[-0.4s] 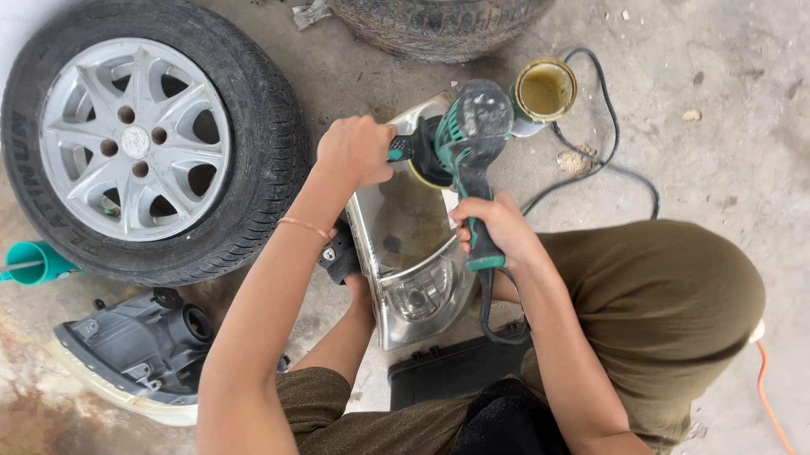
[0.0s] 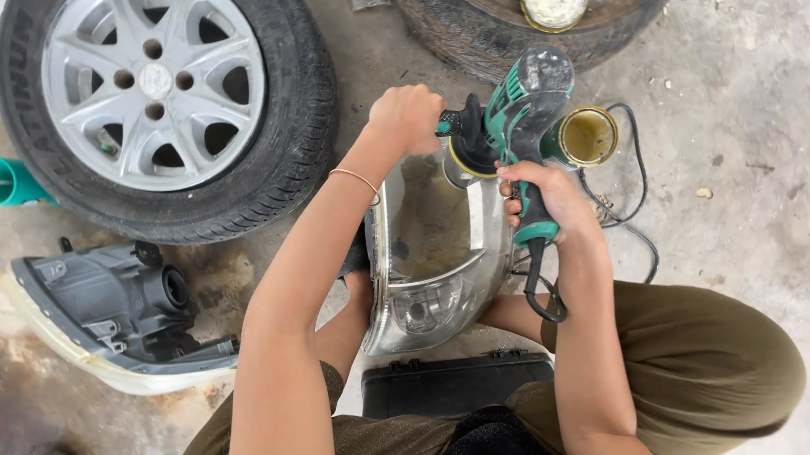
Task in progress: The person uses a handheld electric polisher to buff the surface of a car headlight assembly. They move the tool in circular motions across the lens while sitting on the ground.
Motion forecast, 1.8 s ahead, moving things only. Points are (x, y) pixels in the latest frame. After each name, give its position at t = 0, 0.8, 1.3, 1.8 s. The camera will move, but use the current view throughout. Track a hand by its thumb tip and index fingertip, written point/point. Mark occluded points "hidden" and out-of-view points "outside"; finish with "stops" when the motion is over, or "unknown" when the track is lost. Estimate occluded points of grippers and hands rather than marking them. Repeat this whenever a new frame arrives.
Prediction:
green and black electric polisher: (516, 126) (449, 124) (422, 133) (394, 144)
left hand: (422, 139)/(422, 126) (365, 147)/(371, 137) (343, 163)/(351, 149) (323, 177)/(331, 161)
right hand: (498, 171)/(499, 175) (434, 184)/(441, 185) (411, 196)/(418, 197) (384, 212)/(394, 208)

